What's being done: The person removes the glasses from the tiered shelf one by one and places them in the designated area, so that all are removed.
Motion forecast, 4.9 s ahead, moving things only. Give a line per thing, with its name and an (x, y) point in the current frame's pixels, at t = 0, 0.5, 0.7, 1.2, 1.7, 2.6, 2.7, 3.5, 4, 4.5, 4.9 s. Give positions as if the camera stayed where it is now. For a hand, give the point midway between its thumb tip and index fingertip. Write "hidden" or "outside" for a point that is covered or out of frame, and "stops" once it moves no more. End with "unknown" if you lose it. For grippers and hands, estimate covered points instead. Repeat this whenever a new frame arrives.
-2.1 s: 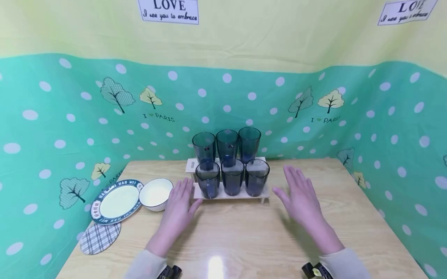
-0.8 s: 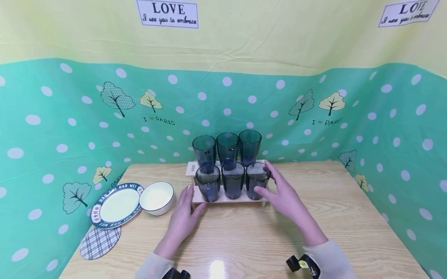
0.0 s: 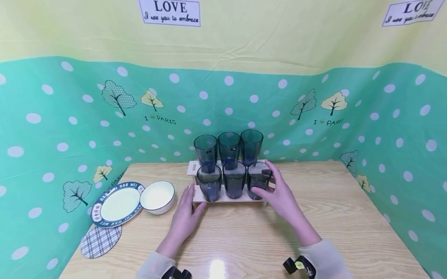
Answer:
dark tinted glass: (259, 181) (259, 181) (259, 181) (272, 176) (286, 170) (288, 169) (287, 169) (284, 170) stops
right hand: (258, 175) (258, 175) (258, 175) (272, 169) (288, 163) (290, 163) (289, 163) (286, 165) (286, 165) (288, 157) (268, 154)

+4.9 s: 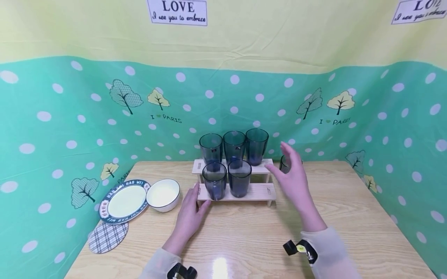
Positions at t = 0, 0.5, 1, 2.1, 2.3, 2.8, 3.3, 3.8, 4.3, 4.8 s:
dark tinted glass: (240, 179) (240, 179) (240, 179) (240, 178) (240, 178) (244, 179) (262, 179) (290, 178) (312, 175) (319, 172)
right hand: (273, 153) (246, 163) (239, 169) (237, 172) (236, 172) (241, 172) (261, 172) (290, 170) (314, 166) (324, 163)

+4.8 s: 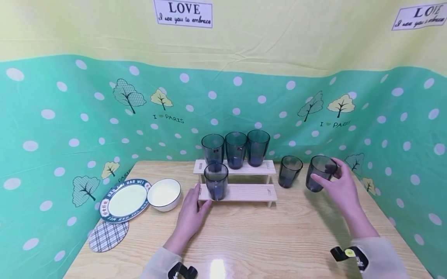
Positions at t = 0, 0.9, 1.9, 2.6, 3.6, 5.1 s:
right hand: (324, 165) (318, 166) (315, 166) (319, 162) (261, 165) (216, 176)

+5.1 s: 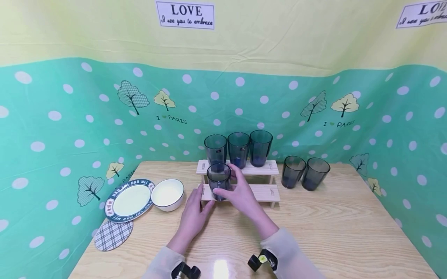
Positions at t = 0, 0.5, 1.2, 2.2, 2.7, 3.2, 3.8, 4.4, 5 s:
dark tinted glass: (219, 182) (219, 182) (219, 182) (240, 181) (268, 181) (299, 181) (330, 181) (348, 180) (343, 178)
right hand: (219, 176) (217, 178) (217, 178) (238, 178) (268, 178) (300, 177) (333, 176) (354, 177) (350, 175)

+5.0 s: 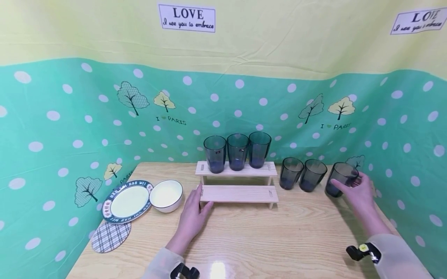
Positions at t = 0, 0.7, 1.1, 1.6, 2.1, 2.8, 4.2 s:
right hand: (347, 176) (341, 175) (341, 175) (351, 169) (336, 154) (295, 146) (260, 144)

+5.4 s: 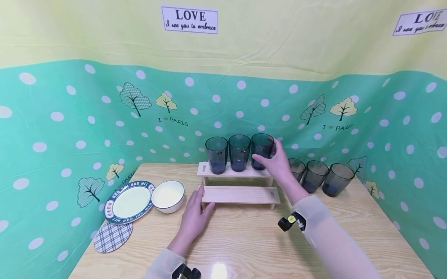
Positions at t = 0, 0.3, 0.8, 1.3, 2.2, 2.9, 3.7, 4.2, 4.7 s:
dark tinted glass: (262, 151) (265, 152) (272, 157) (284, 167) (301, 184) (300, 192) stops
right hand: (261, 145) (264, 146) (270, 151) (283, 162) (302, 179) (300, 187) (300, 190) (300, 190) (302, 186)

